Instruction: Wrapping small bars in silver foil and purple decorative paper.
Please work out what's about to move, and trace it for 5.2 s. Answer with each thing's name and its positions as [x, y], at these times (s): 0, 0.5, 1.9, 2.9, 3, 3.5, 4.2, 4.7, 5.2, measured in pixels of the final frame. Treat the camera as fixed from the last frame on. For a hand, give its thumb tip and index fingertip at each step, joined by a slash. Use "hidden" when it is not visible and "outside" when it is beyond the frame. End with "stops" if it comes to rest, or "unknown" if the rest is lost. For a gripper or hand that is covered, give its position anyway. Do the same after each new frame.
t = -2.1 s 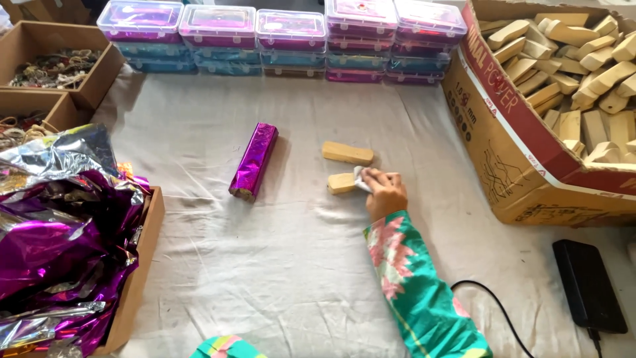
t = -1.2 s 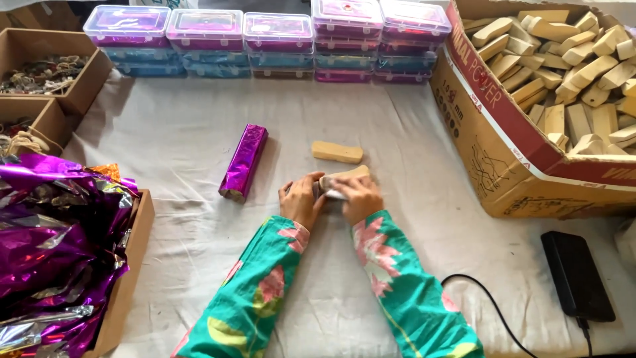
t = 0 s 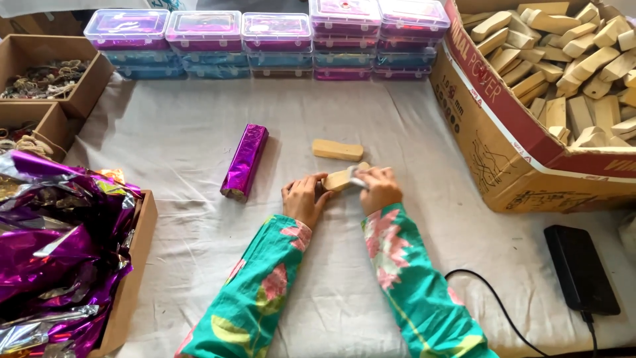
small folded white cloth: [358, 177] [348, 180] [335, 189] [333, 189] [348, 176] [348, 179] [333, 191] stops
right hand: [366, 183]/[357, 174] [361, 186]/[350, 175] [354, 191]/[341, 180] [348, 194]/[334, 183] [358, 187]/[343, 175] [356, 186]/[343, 176] [348, 191]/[338, 184] [344, 195]/[334, 185] [343, 194]/[330, 183]

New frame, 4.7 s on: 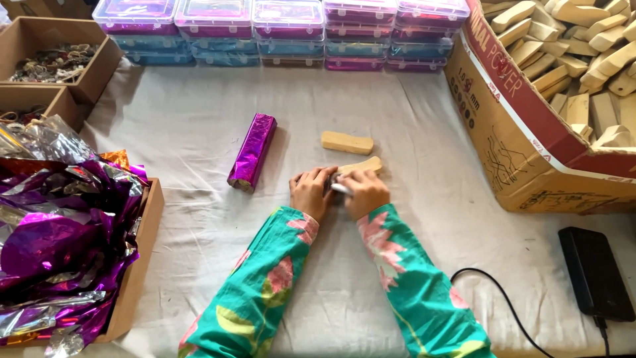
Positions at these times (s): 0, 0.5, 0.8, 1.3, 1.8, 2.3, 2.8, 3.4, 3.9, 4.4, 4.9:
small folded white cloth: [340, 184] [340, 183] [354, 178] [347, 180] [343, 183] [340, 183] [338, 184] [355, 171] [364, 170] stops
right hand: [352, 189]/[342, 178] [351, 188]/[338, 176] [367, 183]/[357, 173] [363, 184]/[351, 175] [361, 186]/[346, 177] [356, 185]/[344, 176] [356, 188]/[341, 176] [365, 180]/[351, 170] [369, 176]/[358, 168] stops

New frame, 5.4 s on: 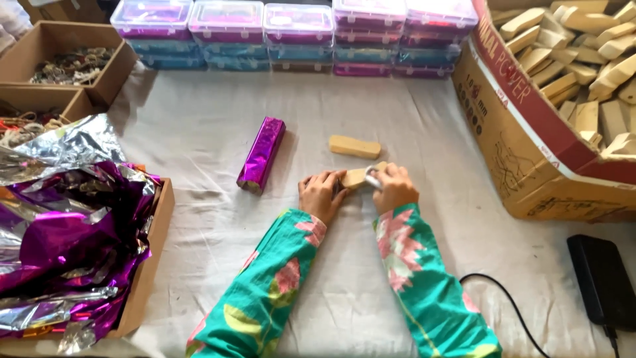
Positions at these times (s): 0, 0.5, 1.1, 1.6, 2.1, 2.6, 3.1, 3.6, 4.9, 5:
small folded white cloth: [373, 177] [371, 178] [347, 187] [353, 183] [353, 183] [360, 175] [384, 170] [361, 180] [350, 179] [345, 179]
right hand: [377, 180]/[372, 174] [381, 180]/[374, 173] [364, 191]/[352, 179] [368, 193]/[354, 177] [366, 191]/[350, 177] [368, 186]/[356, 173] [385, 177]/[376, 169] [355, 188]/[357, 175] [360, 187]/[354, 174] [356, 188]/[348, 174]

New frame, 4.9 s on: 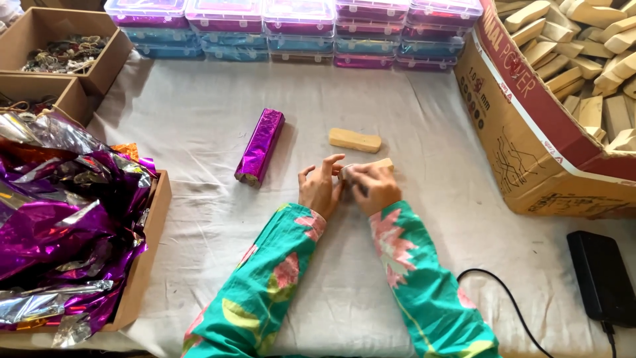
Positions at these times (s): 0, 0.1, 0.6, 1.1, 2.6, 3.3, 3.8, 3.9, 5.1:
small folded white cloth: [351, 174] [346, 174] [351, 173] [355, 170] [376, 163] [346, 173] [346, 174] [356, 168] [380, 162]
right hand: [360, 182]/[354, 169] [356, 183]/[349, 170] [359, 182]/[351, 168] [360, 180]/[354, 168] [375, 173]/[369, 162] [357, 180]/[351, 168] [357, 179]/[351, 169] [367, 175]/[361, 165] [381, 169]/[377, 160]

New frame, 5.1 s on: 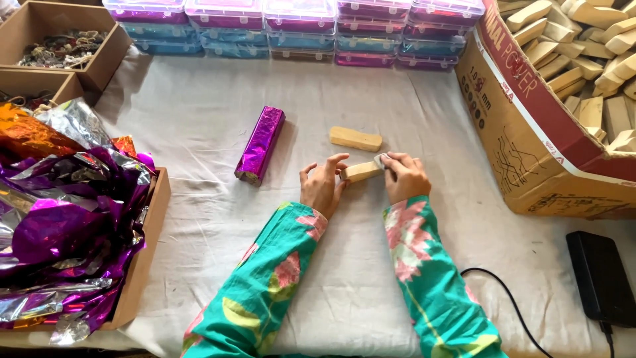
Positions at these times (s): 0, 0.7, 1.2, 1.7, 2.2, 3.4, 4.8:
small folded white cloth: [382, 161] [341, 176] [340, 178] [342, 177] [340, 177] [376, 166] [344, 175]
right hand: [383, 168]/[379, 159] [353, 185]/[346, 174] [354, 184]/[346, 172] [354, 183]/[344, 174] [351, 184]/[343, 176] [378, 173]/[372, 166] [353, 180]/[346, 174]

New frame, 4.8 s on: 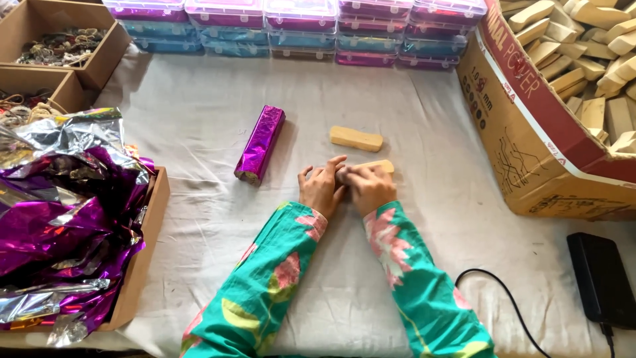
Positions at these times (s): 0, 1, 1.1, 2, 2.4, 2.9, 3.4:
small folded white cloth: [344, 175] [347, 172] [347, 173] [368, 167] [356, 173] [361, 170] [376, 168]
right hand: [353, 180]/[346, 173] [359, 180]/[351, 170] [358, 181]/[350, 171] [376, 175]/[366, 164] [366, 180]/[355, 170] [373, 179]/[360, 170] [383, 176]/[373, 165]

